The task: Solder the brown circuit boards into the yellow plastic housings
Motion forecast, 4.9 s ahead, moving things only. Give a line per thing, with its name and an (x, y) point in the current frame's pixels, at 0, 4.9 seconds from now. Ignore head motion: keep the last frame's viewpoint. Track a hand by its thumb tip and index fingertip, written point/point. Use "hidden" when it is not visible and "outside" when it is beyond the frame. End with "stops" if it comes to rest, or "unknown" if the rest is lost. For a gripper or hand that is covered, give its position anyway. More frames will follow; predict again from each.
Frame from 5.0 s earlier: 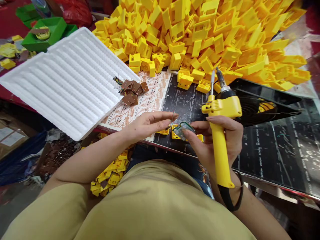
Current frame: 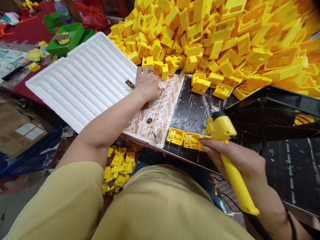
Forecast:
yellow soldering gun: (226, 152) (270, 185)
yellow plastic housing: (193, 141) (213, 144)
left hand: (163, 88)/(154, 85) (184, 132)/(182, 134)
right hand: (204, 147)/(201, 142) (253, 182)/(276, 167)

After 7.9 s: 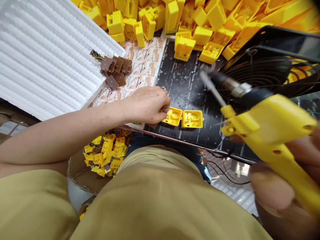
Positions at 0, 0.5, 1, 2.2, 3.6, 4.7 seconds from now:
yellow soldering gun: hidden (211, 117) (197, 120) (196, 117) (193, 116) (199, 115)
yellow plastic housing: (173, 117) (166, 117) hidden hidden hidden hidden
yellow plastic housing: (193, 119) (191, 120) (177, 120) (178, 116) (176, 115) (177, 117)
bunch of brown circuit boards: (115, 69) (115, 69) (115, 69) (57, 40) (148, 75) (148, 75)
left hand: (162, 112)/(161, 114) (152, 125)/(157, 115) (97, 81)/(106, 56) (46, 19)/(58, 20) (86, 48)/(91, 61) unknown

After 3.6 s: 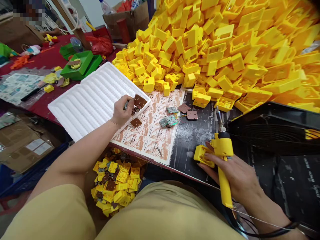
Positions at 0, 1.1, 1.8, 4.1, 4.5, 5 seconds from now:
yellow soldering gun: (222, 160) (229, 160) (220, 163) hidden (263, 217) (281, 214)
yellow plastic housing: (204, 155) (206, 159) (196, 163) (191, 158) stops
right hand: (203, 163)/(206, 156) (203, 167)/(207, 159) (198, 173)/(203, 163) unknown

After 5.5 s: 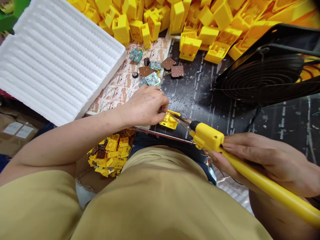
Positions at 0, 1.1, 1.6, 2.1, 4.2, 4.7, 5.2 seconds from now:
yellow soldering gun: (230, 156) (240, 149) (243, 154) (243, 159) (286, 155) (260, 142) (242, 133)
yellow plastic housing: hidden (188, 50) (188, 50) (188, 50) (188, 50) (193, 48) (182, 120)
left hand: (161, 112)/(159, 114) (155, 93)/(151, 99) (158, 115)/(159, 117) (159, 117)/(159, 119) unknown
right hand: (211, 152)/(218, 152) (221, 145)/(232, 124) (222, 157)/(240, 135) (227, 158)/(229, 140) (251, 144)/(291, 130) unknown

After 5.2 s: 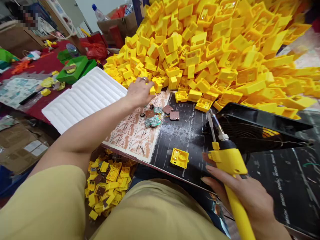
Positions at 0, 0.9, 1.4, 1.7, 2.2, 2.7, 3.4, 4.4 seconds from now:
yellow soldering gun: (231, 180) (204, 157) (207, 160) (215, 164) (206, 161) (190, 157) (194, 158) (204, 161)
yellow plastic housing: (179, 158) (186, 155) (190, 161) (196, 162) (191, 163) (186, 164) stops
yellow plastic housing: hidden (172, 114) (171, 156) (173, 158) (176, 158) (174, 157) (177, 157) (174, 158)
yellow plastic housing: hidden (157, 114) (147, 135) (147, 135) (147, 135) (152, 144) (160, 151) (154, 150)
left hand: (155, 97)/(154, 87) (166, 124)/(170, 115) (168, 167)/(172, 142) (167, 155)/(182, 163) (172, 164)/(183, 150) (154, 145)/(156, 143) (158, 158)/(166, 143) (151, 125)/(146, 126)
right hand: (204, 173)/(199, 165) (184, 164)/(186, 154) (186, 167)/(189, 156) (193, 170)/(196, 157) (189, 170)/(190, 157) (175, 163)/(173, 152) (178, 164)/(177, 151) (185, 159)/(182, 153)

